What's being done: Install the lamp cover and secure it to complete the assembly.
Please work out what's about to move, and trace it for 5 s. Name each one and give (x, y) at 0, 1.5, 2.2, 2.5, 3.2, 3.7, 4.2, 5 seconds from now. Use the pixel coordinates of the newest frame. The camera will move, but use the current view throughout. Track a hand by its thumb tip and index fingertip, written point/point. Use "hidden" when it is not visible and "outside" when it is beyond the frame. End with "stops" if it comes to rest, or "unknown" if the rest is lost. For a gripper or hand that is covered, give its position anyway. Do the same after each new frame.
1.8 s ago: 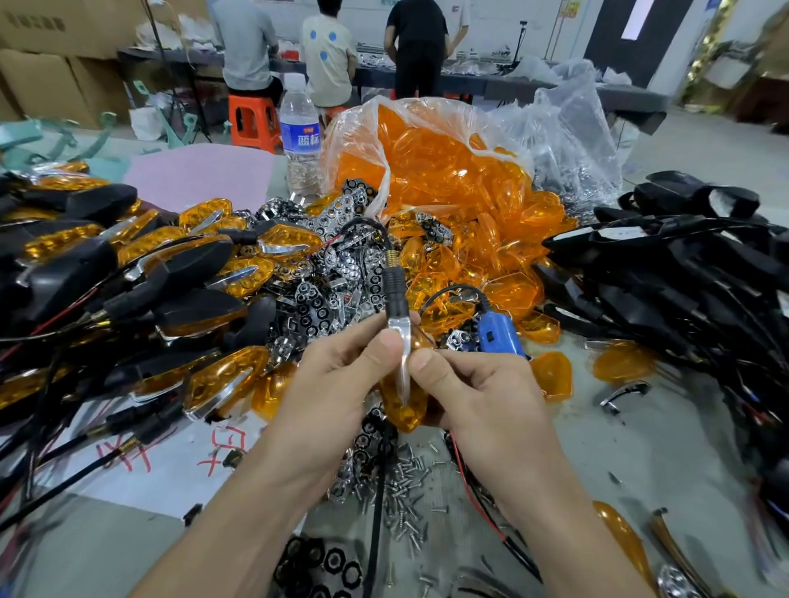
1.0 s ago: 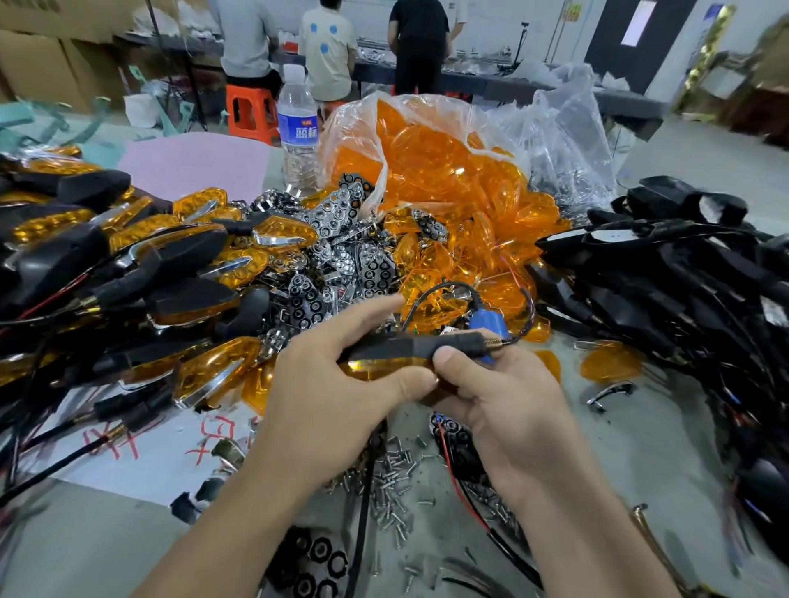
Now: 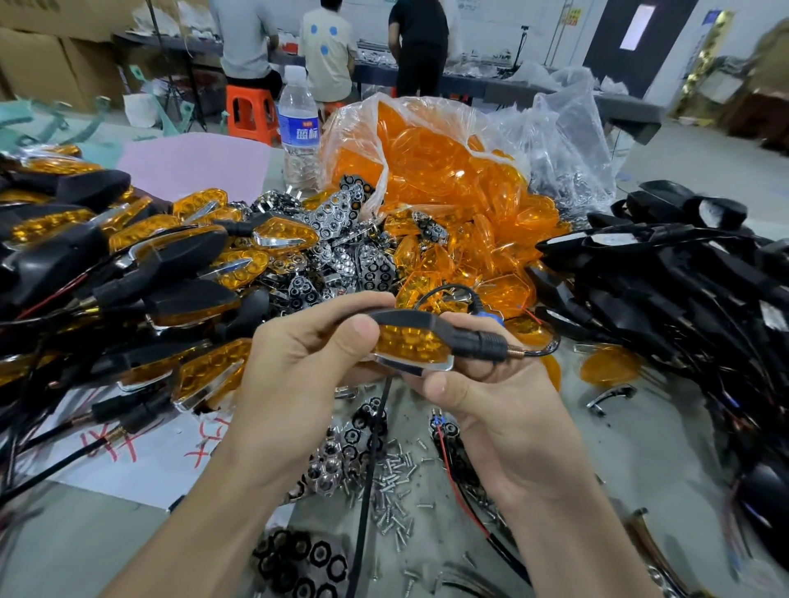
black turn signal with amber cover: (413, 339) (347, 357) (349, 360) (352, 359) (367, 368) (374, 371) (378, 374) (379, 388)
left hand: (371, 313)/(390, 294) (339, 307)/(380, 320) (341, 314)/(371, 354) (345, 315)/(372, 340) (357, 326)/(389, 358) (366, 331)/(399, 367) (365, 331)/(405, 362) (391, 337)/(422, 363)
right hand: (421, 393)/(428, 324) (395, 441)/(385, 453) (387, 438)/(395, 445) (418, 373)/(421, 389) (426, 370)/(404, 371) (423, 355)/(410, 345) (399, 368)/(399, 364) (396, 355)/(416, 405)

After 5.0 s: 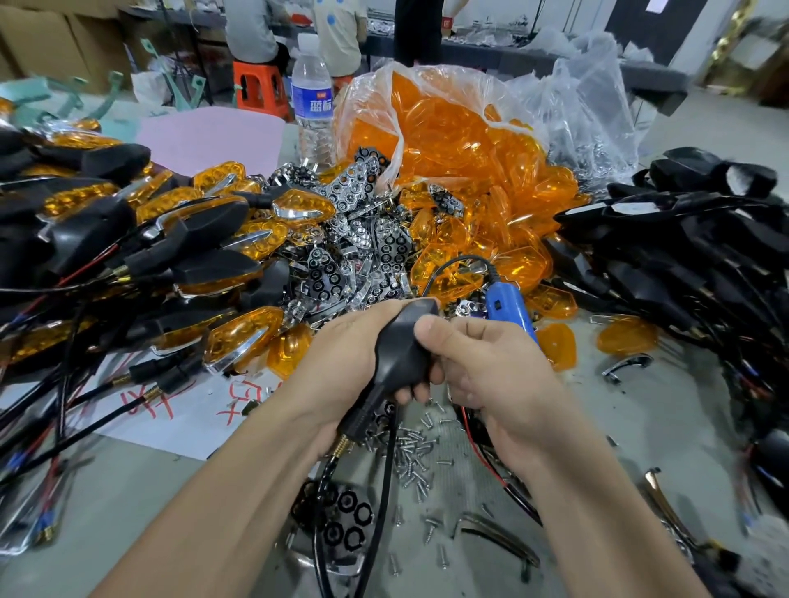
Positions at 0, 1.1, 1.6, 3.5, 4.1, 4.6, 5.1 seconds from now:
black turn signal with amber cover: (401, 351) (354, 324) (354, 333) hidden (339, 348) (309, 300) (355, 318)
blue electric screwdriver: (510, 312) (604, 242) (599, 277) hidden hidden (525, 317) (509, 357)
left hand: (412, 303)/(442, 328) (342, 285)/(369, 322) (345, 290)/(361, 328) unknown
right hand: (418, 319)/(437, 366) (555, 246)/(566, 223) (553, 278)/(569, 250) unknown

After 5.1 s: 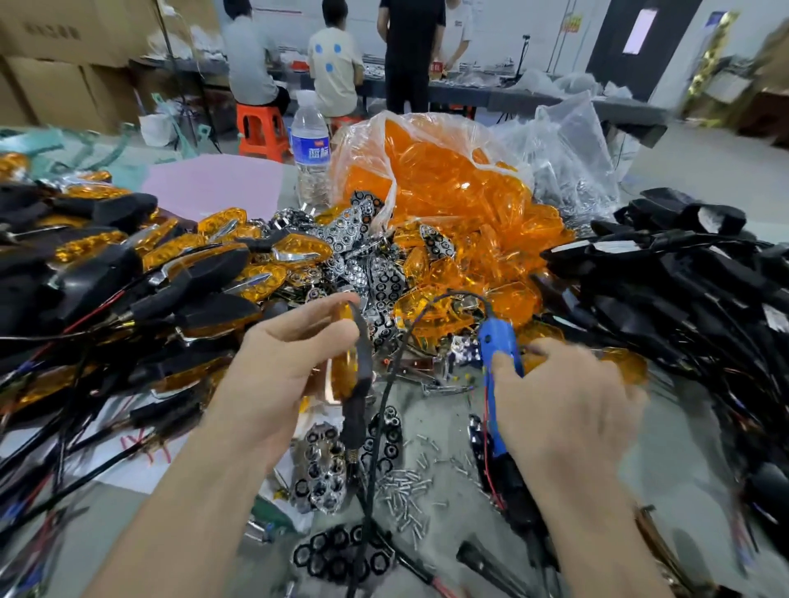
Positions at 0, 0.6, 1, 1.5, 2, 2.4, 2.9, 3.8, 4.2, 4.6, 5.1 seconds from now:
black turn signal with amber cover: (350, 358) (368, 371) (391, 356) (382, 364) (376, 355) (365, 253) (169, 229) (171, 217) stops
blue electric screwdriver: (499, 395) (518, 406) stops
amber lamp cover: hidden hidden hidden hidden hidden hidden hidden hidden (460, 309) (447, 336) (367, 348)
left hand: (358, 336)/(357, 299) (368, 318)/(395, 323) (387, 325)/(408, 312) (388, 337)/(386, 305) (367, 329)/(365, 294) (320, 333)/(314, 289) (60, 265)/(33, 225) (367, 332)/(363, 298) (423, 315)/(420, 278) (434, 322)/(452, 285) (387, 315)/(404, 322)
right hand: (498, 346)/(529, 340) (360, 395)/(352, 371) (396, 357)/(366, 347) (390, 357)/(350, 345) (368, 368)/(345, 341) (312, 305)/(304, 282) (143, 234)/(147, 237) (413, 326)/(415, 298) (448, 259)/(453, 267) (495, 296)/(482, 291) (550, 385)/(529, 360)

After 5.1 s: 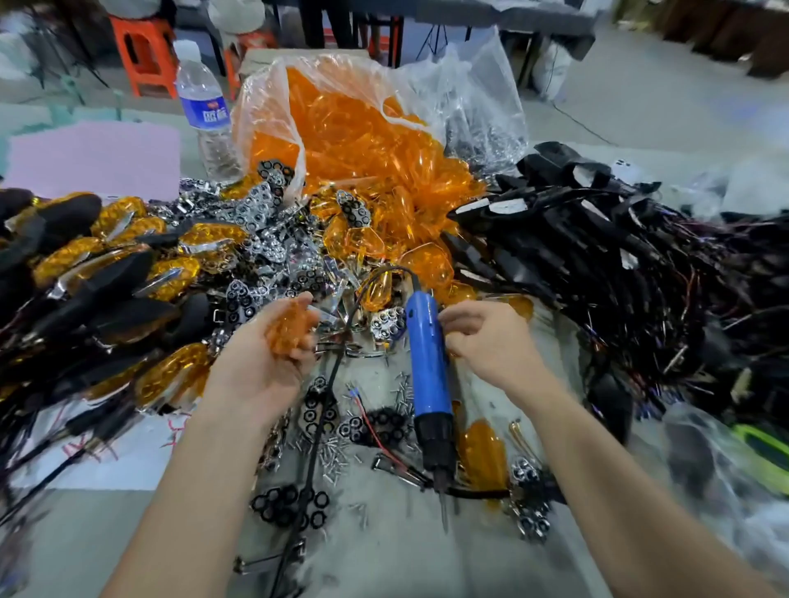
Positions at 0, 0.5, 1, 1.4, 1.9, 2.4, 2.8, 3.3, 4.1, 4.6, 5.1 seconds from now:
amber lamp cover: (290, 329) (309, 362) (300, 372) (349, 361) (345, 345) (344, 337) (342, 333) (338, 332) (353, 325) (355, 341) (349, 349)
chrome trim strip: hidden hidden (372, 338) (379, 369) (371, 352) (363, 346) (360, 342) (356, 349) (371, 334) (386, 345) (364, 346)
left hand: (300, 302)/(319, 302) (295, 319)/(329, 318) (309, 341)/(321, 353) (342, 378)/(347, 359) (356, 374)/(363, 348) (355, 359)/(358, 329) (351, 349)/(357, 326) (344, 349)/(355, 331) (362, 341)/(368, 326) (346, 341)/(360, 333) (345, 355)/(360, 341)
right hand: (451, 338)/(434, 319) (381, 362)/(373, 358) (369, 350)/(354, 339) (365, 384)/(378, 361) (375, 344)/(391, 334) (367, 348)/(388, 332) (366, 345)/(387, 330) (360, 354)/(383, 336) (362, 351)/(366, 368) (399, 363)/(381, 364) (372, 356)/(363, 367)

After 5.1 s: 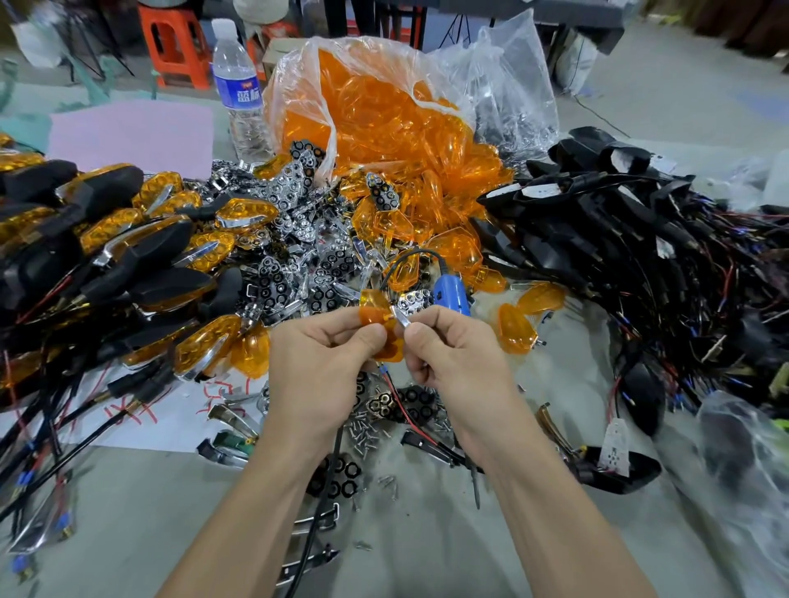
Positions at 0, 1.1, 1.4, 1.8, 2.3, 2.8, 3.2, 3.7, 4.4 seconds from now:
amber lamp cover: (381, 325) (372, 312) (371, 319) (375, 317) (406, 383) (409, 381) stops
chrome trim strip: (401, 318) (385, 329) (380, 329) (384, 330) hidden hidden hidden hidden hidden
black lamp housing with white LED board: hidden hidden hidden hidden hidden (529, 265) (501, 224) (373, 239) (358, 293)
left hand: (382, 328)/(401, 310) (381, 310)/(378, 298) (371, 313)/(371, 318) (370, 312)/(370, 312) (390, 347)/(401, 312) (507, 303)/(515, 284) (509, 272)/(493, 234) (368, 238)/(383, 222) (359, 294)/(376, 262)
right hand: (406, 330)/(399, 339) (382, 343)/(396, 316) (376, 343)/(375, 332) (377, 348)/(379, 341) (410, 403)/(404, 376) (581, 295)/(577, 285) (537, 264)/(516, 259) (394, 291)/(381, 294) (364, 289)/(355, 285)

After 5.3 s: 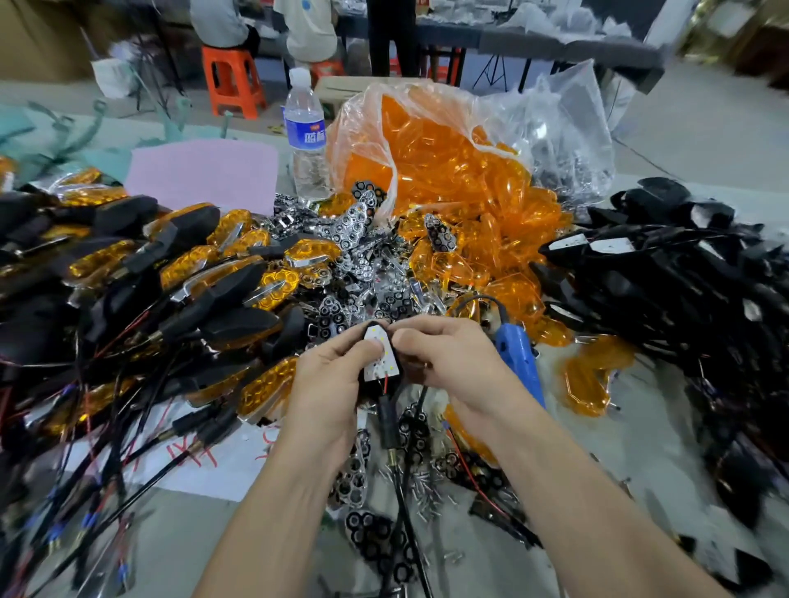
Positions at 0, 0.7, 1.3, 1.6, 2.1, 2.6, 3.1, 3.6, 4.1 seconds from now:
black lamp housing with white LED board: (380, 360) (358, 359) (394, 371) (378, 358) (399, 364) (411, 385) (414, 381) (423, 385) (430, 387)
chrome multi-hole reflector: hidden (388, 323) (406, 352) (393, 378) (425, 373) (421, 378) (416, 373) (422, 374) (430, 378)
left hand: (381, 348)/(395, 328) (354, 346)/(351, 324) (384, 343)/(381, 316) (368, 364)/(387, 327) (400, 350)/(405, 329) (413, 359)/(423, 342) (412, 353)/(427, 338) (418, 364)/(444, 353) (423, 349)/(452, 345)
right hand: (390, 342)/(385, 338) (405, 324)/(399, 319) (431, 359)/(426, 349) (385, 407)/(390, 374) (426, 382)/(418, 391) (428, 391)/(441, 377) (417, 392)/(427, 359) (428, 388)/(448, 370) (437, 393)/(435, 341)

